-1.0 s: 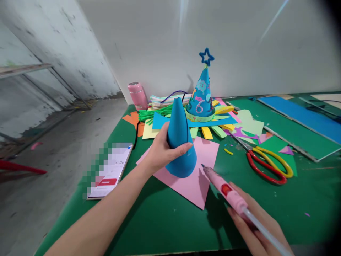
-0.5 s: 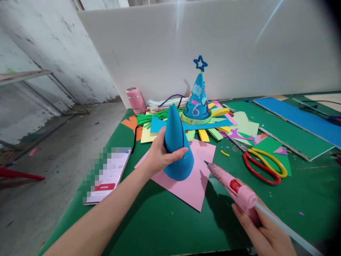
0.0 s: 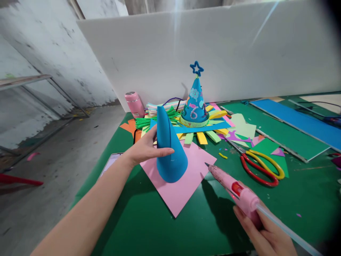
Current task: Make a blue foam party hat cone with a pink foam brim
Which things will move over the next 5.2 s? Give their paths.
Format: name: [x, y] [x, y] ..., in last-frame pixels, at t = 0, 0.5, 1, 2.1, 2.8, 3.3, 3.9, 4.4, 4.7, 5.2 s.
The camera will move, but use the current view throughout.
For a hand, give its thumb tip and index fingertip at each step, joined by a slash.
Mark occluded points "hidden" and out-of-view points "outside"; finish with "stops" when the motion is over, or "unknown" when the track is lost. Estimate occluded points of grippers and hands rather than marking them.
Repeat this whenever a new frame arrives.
pink hot glue gun: [238, 192] [234, 195] [214, 207] [188, 220] [178, 221] [176, 219] [177, 218] [178, 218] [181, 219] [185, 218]
left hand: [172, 151]/[171, 128] [182, 148]/[172, 138] [180, 150]/[177, 135] [172, 141]/[175, 138] stops
right hand: [241, 215]/[237, 192] [237, 221]/[232, 196] [218, 225]/[215, 200] [210, 236]/[191, 212] [199, 233]/[180, 210] [198, 231]/[179, 209] [198, 230]/[178, 210] [198, 229]/[181, 210] [202, 229]/[183, 209] [208, 230]/[187, 209]

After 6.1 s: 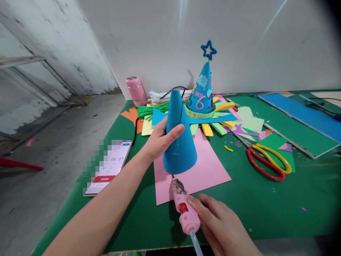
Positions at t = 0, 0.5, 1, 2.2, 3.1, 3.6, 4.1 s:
pink hot glue gun: [184, 208] [192, 207] [199, 205] [203, 205] [207, 200] [209, 198] [235, 185]
left hand: [181, 126]/[181, 128] [181, 126]/[182, 127] [180, 127]/[181, 128] [179, 125]/[181, 125] [177, 125]/[181, 125] [177, 125]/[181, 125] [186, 139]/[183, 127]
right hand: [206, 218]/[188, 198] [217, 222]/[196, 200] [220, 218]/[201, 197] [223, 218]/[205, 198] [226, 215]/[210, 195] [228, 214]/[214, 192] [237, 206]/[233, 188]

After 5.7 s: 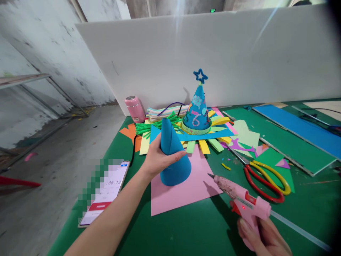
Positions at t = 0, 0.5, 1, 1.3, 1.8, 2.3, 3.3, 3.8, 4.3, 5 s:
pink hot glue gun: hidden hidden [204, 210] [198, 212] [192, 211] [192, 213] [188, 215] [190, 214] [187, 214] [190, 214]
left hand: [186, 154]/[176, 137] [184, 153]/[177, 141] [185, 153]/[177, 140] [184, 152]/[177, 139] [184, 151]/[177, 139] [181, 147]/[177, 140] [181, 146]/[178, 139] stops

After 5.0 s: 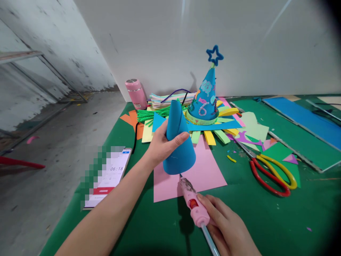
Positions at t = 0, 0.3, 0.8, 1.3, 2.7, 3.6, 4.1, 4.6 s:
plain blue foam cone: [178, 139] [178, 139] [179, 139] [178, 139] [179, 139] [179, 141] [179, 146] [180, 148]
pink foam sheet: [185, 169] [185, 169] [185, 169] [185, 169] [185, 169] [185, 169] [185, 172] [188, 176]
pink hot glue gun: [194, 203] [194, 203] [191, 204] [194, 203] [192, 203] [226, 196] [234, 193] [263, 195]
left hand: [187, 134]/[183, 126] [187, 134]/[183, 127] [187, 134]/[184, 126] [186, 134]/[184, 125] [187, 133]/[184, 125] [191, 139]/[185, 130] [193, 151]/[187, 133] [193, 149]/[174, 124]
right hand: [212, 220]/[197, 198] [210, 219]/[196, 197] [210, 220]/[193, 197] [211, 219]/[195, 197] [210, 220]/[194, 197] [229, 215]/[224, 197] [230, 214]/[229, 194] [261, 206]/[254, 199]

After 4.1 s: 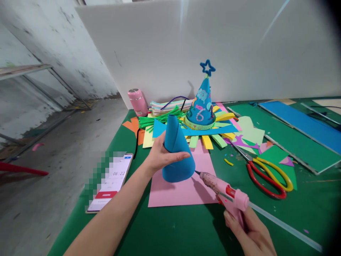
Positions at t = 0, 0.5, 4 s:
pink hot glue gun: [229, 196] [252, 193] [257, 172]
left hand: [189, 155]/[183, 139] [189, 154]/[172, 131] [156, 149]/[168, 142]
right hand: [227, 217]/[227, 197] [255, 207]/[249, 201] [194, 148]/[185, 138]

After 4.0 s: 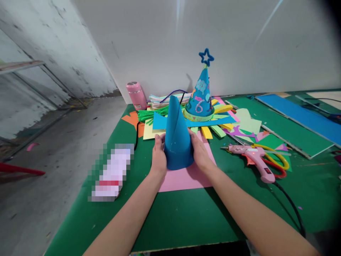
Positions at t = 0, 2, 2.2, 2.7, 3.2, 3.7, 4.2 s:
pink foam sheet: [184, 165] [180, 165] [180, 165] [181, 165] [181, 169] stops
left hand: [156, 136]/[168, 132] [156, 131]/[166, 128] [152, 134]/[157, 128] [181, 163]/[162, 142] [179, 165]/[158, 144] [173, 174]/[160, 148] unknown
right hand: [194, 134]/[185, 127] [194, 131]/[186, 125] [203, 136]/[196, 130] [194, 156]/[190, 142] [196, 159]/[191, 144] [189, 144]/[187, 131] [186, 145]/[185, 132]

